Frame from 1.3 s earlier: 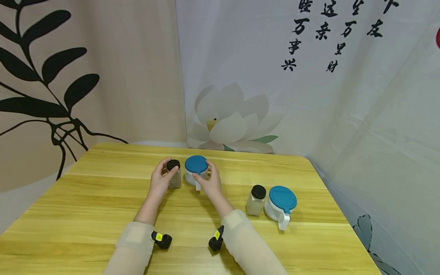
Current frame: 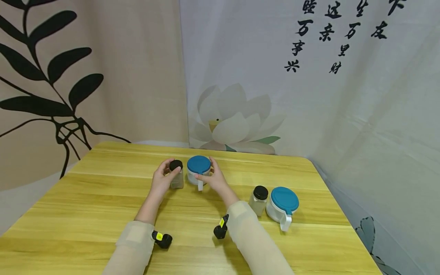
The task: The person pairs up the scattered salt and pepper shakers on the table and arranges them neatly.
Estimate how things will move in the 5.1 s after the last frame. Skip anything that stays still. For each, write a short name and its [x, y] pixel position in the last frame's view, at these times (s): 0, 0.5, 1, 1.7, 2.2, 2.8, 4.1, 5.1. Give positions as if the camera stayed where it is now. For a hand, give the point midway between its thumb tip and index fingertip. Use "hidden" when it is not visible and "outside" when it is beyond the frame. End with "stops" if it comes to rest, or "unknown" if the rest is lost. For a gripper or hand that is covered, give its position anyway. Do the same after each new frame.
white seasoning pot with blue lid: [199, 171] [199, 172] [198, 173] [198, 174] [199, 175] [200, 175] [203, 176] [205, 178]

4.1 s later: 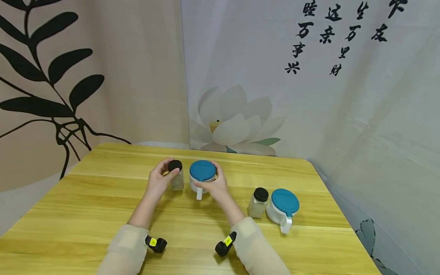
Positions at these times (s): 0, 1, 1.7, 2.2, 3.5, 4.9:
glass shaker with black lid: [176, 176] [177, 179] [178, 181] [177, 184] [179, 191] [181, 195]
white seasoning pot with blue lid: [203, 177] [205, 180] [206, 184] [207, 186] [210, 193] [209, 200]
left hand: [173, 163] [174, 167] [175, 170] [175, 172] [177, 180] [179, 185]
right hand: [199, 171] [202, 173] [203, 178] [204, 179] [208, 187] [207, 193]

